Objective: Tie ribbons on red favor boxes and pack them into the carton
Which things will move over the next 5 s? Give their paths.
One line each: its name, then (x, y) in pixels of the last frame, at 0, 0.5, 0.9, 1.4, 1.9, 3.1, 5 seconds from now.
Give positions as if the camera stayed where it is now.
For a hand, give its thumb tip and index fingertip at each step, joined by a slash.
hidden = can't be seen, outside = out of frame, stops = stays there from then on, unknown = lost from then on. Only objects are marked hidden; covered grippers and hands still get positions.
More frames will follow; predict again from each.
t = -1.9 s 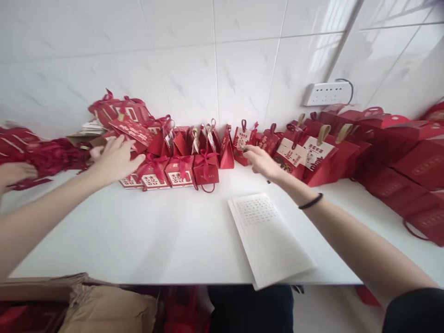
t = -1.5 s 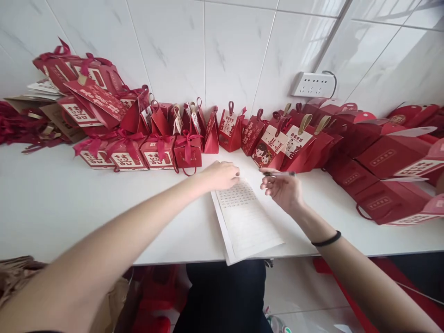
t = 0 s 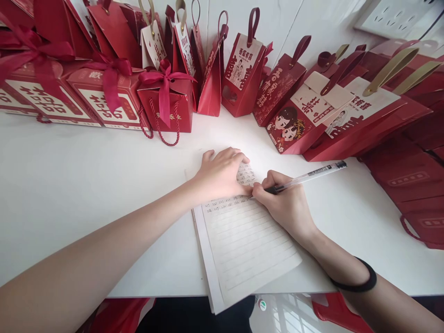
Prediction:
black and clear pen: (302, 179) (303, 179) (321, 188) (264, 230) stops
plain red favor box with bow: (167, 104) (167, 104) (167, 104) (167, 104) (159, 106) (207, 133) hidden
left hand: (256, 187)/(248, 164) (257, 188)/(248, 165) (251, 191)/(246, 168) (229, 170)/(230, 153) (208, 159)/(220, 151) (197, 130)/(186, 93) unknown
right hand: (257, 186)/(273, 197) (260, 186)/(276, 196) (277, 164)/(272, 163) (192, 118)/(186, 89) (164, 116)/(156, 56) (215, 144)/(240, 102) unknown

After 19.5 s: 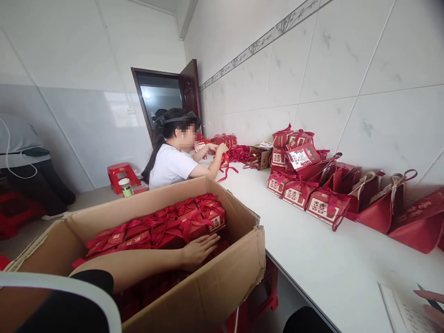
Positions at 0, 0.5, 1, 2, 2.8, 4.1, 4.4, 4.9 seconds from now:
red double-happiness favor box with bow: (327, 207) (327, 207) (327, 207) (327, 207) (324, 199) (435, 264) (440, 262) (439, 263)

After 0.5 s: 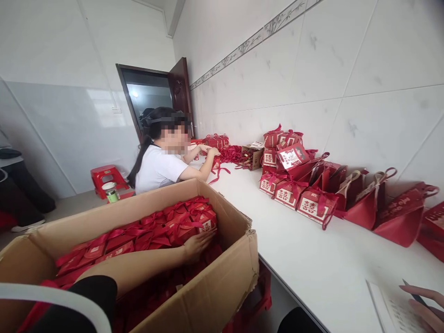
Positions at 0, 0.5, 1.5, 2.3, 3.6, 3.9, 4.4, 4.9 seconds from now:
black and clear pen: hidden (441, 328) outside hidden hidden hidden hidden hidden
red double-happiness favor box with bow: (317, 205) (317, 205) (317, 205) (312, 199) (413, 258) (417, 256) (417, 258) (413, 256)

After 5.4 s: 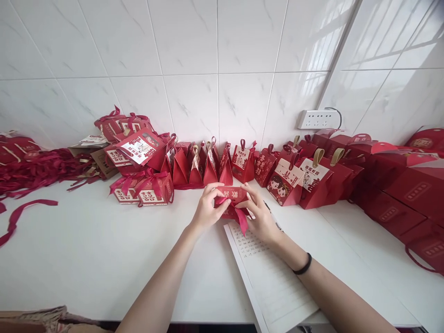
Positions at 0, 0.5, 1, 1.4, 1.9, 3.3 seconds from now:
left hand: (227, 199)/(222, 202) (223, 196)/(218, 197) (229, 200)/(218, 189) (229, 200)/(218, 191) (222, 193)/(215, 192) (238, 212)/(236, 213)
right hand: (240, 210)/(236, 210) (243, 202)/(241, 202) (227, 223)/(225, 229) (243, 209)/(249, 194) (245, 191)/(247, 201) (235, 215)/(251, 179)

